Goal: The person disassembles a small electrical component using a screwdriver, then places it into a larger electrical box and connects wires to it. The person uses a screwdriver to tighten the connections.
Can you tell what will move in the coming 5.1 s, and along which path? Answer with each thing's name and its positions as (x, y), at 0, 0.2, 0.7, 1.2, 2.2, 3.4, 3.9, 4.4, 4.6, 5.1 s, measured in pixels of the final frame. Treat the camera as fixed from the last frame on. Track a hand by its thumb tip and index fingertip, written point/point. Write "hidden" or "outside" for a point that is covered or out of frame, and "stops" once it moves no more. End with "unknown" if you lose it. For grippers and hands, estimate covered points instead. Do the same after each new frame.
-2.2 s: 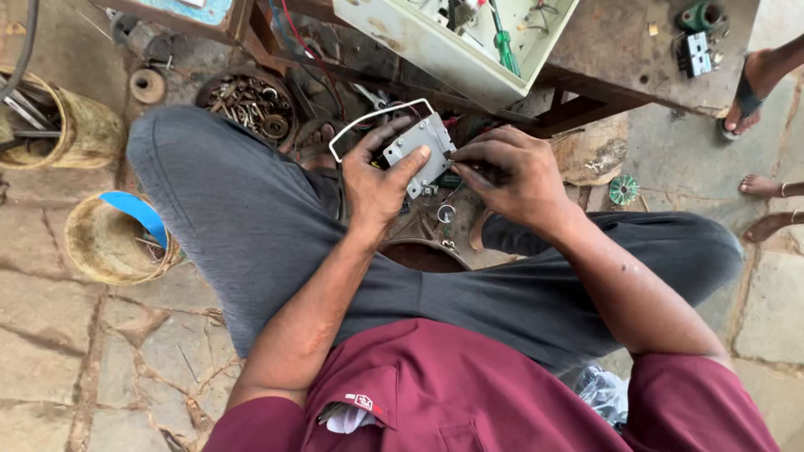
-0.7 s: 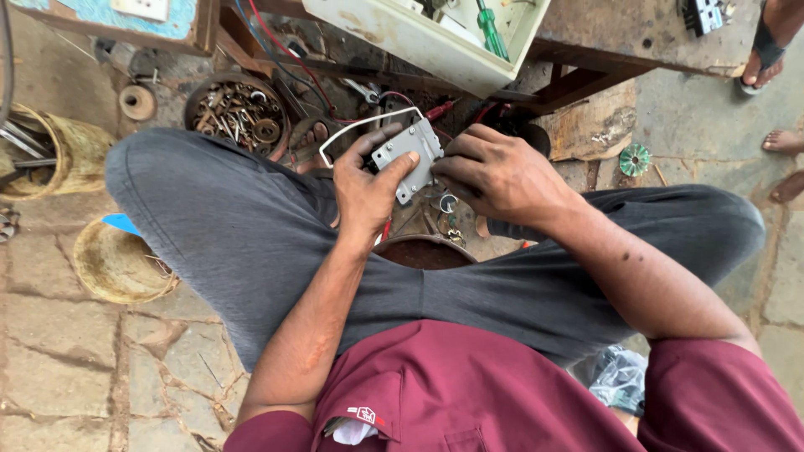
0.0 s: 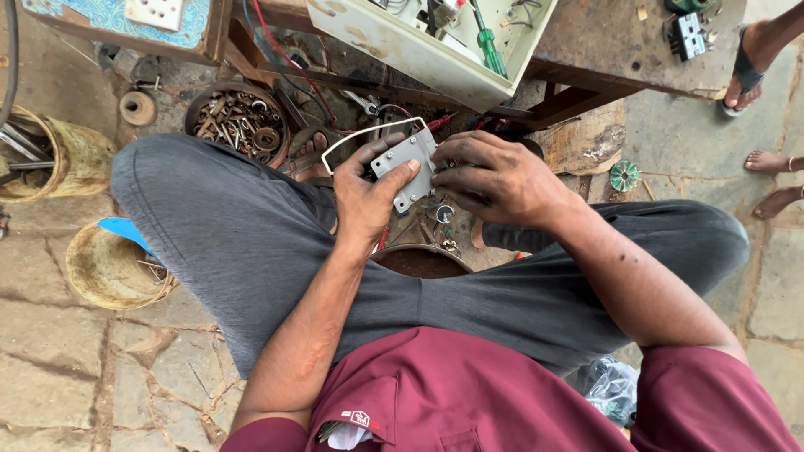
grey and black electrical contactor with white wire: (406, 167) (403, 164) (405, 168) (404, 169) (417, 175) (417, 174) (417, 178) (419, 180) stops
long green-handled screwdriver: (481, 28) (481, 28) (481, 28) (481, 28) (481, 28) (618, 108) (518, 137) (522, 146) (518, 144) (502, 146)
left hand: (413, 166)/(402, 137) (411, 163)/(400, 137) (413, 165)/(404, 137) (412, 167)/(405, 139) (421, 170)/(410, 141) (418, 174)/(410, 144) (417, 177)/(410, 146) (419, 180)/(414, 149) stops
right hand: (451, 196)/(439, 179) (446, 192)/(439, 175) (442, 195)/(438, 176) (442, 198)/(439, 178) (453, 142)/(459, 118) (641, 105)/(790, 66) (541, 123)/(626, 97) (544, 134)/(622, 120) (543, 133)/(615, 118) (563, 150)/(611, 90)

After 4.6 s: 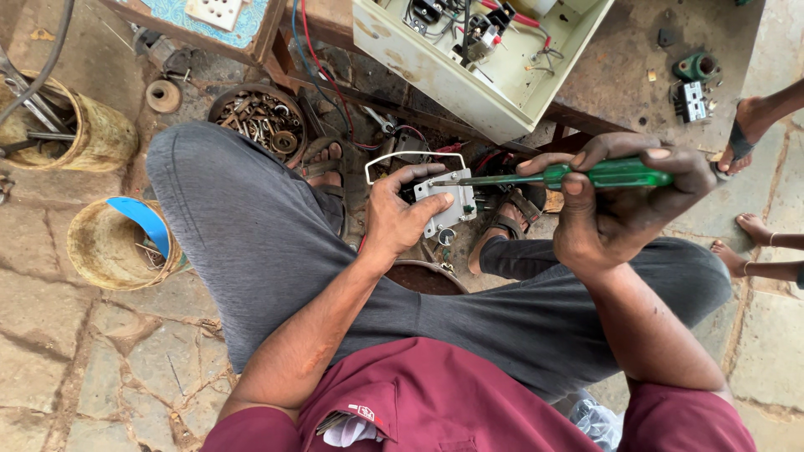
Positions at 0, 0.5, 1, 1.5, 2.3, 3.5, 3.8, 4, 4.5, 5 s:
grey and black electrical contactor with white wire: (445, 200) (445, 202) (445, 202) (444, 202) (442, 204) (376, 162) (381, 161) (375, 151) (372, 146) (369, 145)
long green-handled screwdriver: (553, 177) (541, 177) (540, 181) (537, 182) (538, 182) (479, 192) (483, 173) (489, 182) (485, 179) (480, 186)
left hand: (446, 199)/(443, 170) (447, 200)/(445, 172) (447, 199)/(442, 172) (446, 199)/(441, 173) (446, 201)/(439, 174) (398, 173)/(381, 137) (387, 158)/(368, 128) (377, 149)/(357, 121) stops
right hand: (575, 170)/(648, 166) (598, 188)/(651, 140) (584, 189)/(620, 148) (572, 191)/(614, 147) (563, 194)/(617, 140) (499, 206)/(506, 186) (505, 194)/(508, 172) (509, 197)/(515, 171) (502, 193)/(506, 175) (494, 200)/(497, 181)

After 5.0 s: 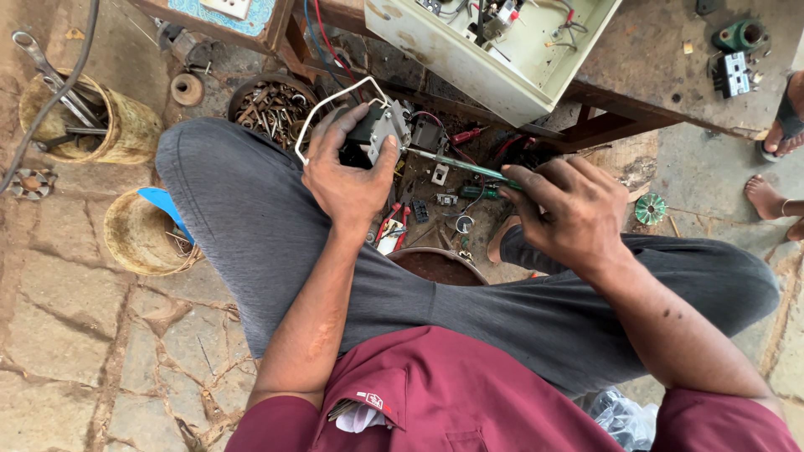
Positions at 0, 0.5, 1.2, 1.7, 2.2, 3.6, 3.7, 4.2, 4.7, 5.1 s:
long green-handled screwdriver: (490, 173) (478, 178) (487, 173) (493, 162) (479, 176) (476, 174) (478, 175) (469, 186) (471, 180) (474, 179)
right hand: (506, 189)/(508, 168) (498, 199)/(493, 173) (502, 187)/(504, 167) (515, 178)/(532, 161) (500, 201)/(526, 171) (510, 179)/(523, 200) (502, 193)/(525, 182) (493, 192)/(488, 221) (495, 199)/(510, 184) (494, 196)/(509, 180)

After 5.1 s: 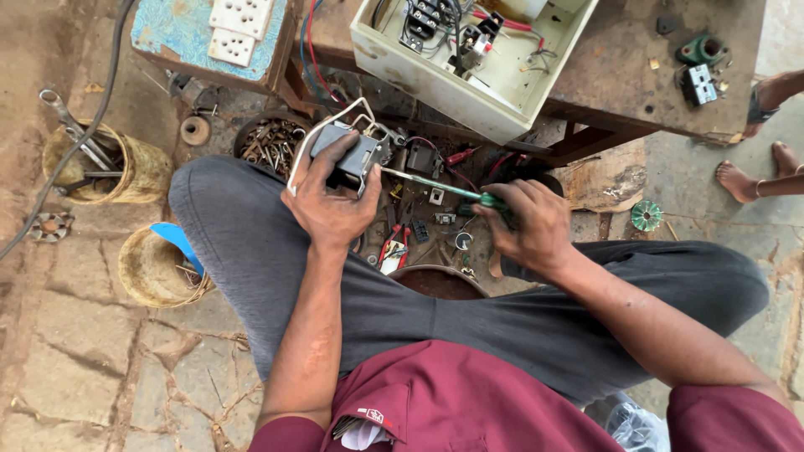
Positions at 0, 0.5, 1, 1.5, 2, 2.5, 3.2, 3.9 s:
long green-handled screwdriver: (459, 192) (453, 198) (453, 203) (463, 173) (460, 178) (470, 178) (469, 178) (462, 188)
left hand: (375, 164)/(351, 136) (377, 164)/(353, 135) (375, 161)/(351, 132) (375, 166)/(351, 135) (378, 169)/(355, 138) (385, 175)/(365, 143) stops
right hand: (478, 207)/(492, 191) (473, 204)/(469, 225) (469, 207)/(462, 227) (491, 199)/(493, 173) (487, 202)/(485, 173) (493, 199)/(496, 180) (497, 191)/(512, 192) (490, 197)/(497, 205)

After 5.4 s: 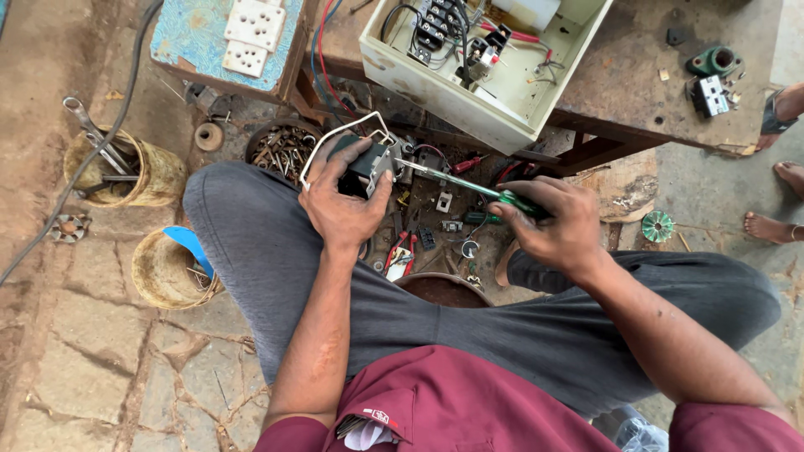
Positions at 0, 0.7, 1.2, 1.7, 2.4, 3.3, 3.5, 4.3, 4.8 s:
long green-handled screwdriver: (475, 187) (471, 183) (472, 183) (461, 189) hidden (444, 202) (447, 204) (451, 204) (453, 214)
left hand: (386, 173)/(364, 140) (388, 174)/(368, 143) (389, 174)/(368, 141) (391, 170)/(373, 134) (428, 138)/(400, 114) (369, 167)/(347, 140) (372, 170)/(350, 143) stops
right hand: (493, 207)/(502, 188) (484, 207)/(497, 178) (489, 207)/(502, 178) (487, 195)/(479, 219) (356, 249)/(356, 227) (474, 215)/(473, 197) (483, 215)/(473, 198) (488, 213)/(471, 199) (471, 223)/(491, 208)

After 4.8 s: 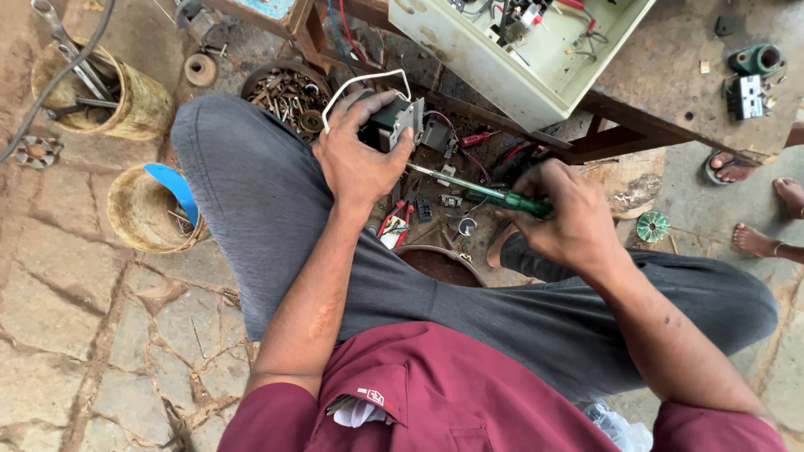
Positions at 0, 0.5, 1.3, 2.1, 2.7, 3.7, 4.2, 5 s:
grey and black electrical contactor with white wire: (392, 124) (394, 123) (389, 117) (390, 123) (391, 122) (407, 136) (479, 175) (475, 186)
long green-handled screwdriver: (484, 191) (481, 192) (473, 191) (478, 187) (479, 185) (542, 132) (575, 106) (591, 119)
left hand: (409, 131)/(389, 97) (410, 132)/(392, 96) (405, 130)/(387, 94) (402, 128)/(384, 96) (403, 129)/(386, 96) (419, 142)/(400, 93) (489, 211)/(475, 130) (485, 221)/(482, 140)
right hand: (504, 203)/(526, 190) (509, 202)/(517, 206) (488, 210)/(506, 190) (497, 204)/(510, 183) (499, 205)/(512, 182) (534, 161)/(532, 173) (493, 220)/(512, 146) (496, 227)/(533, 175)

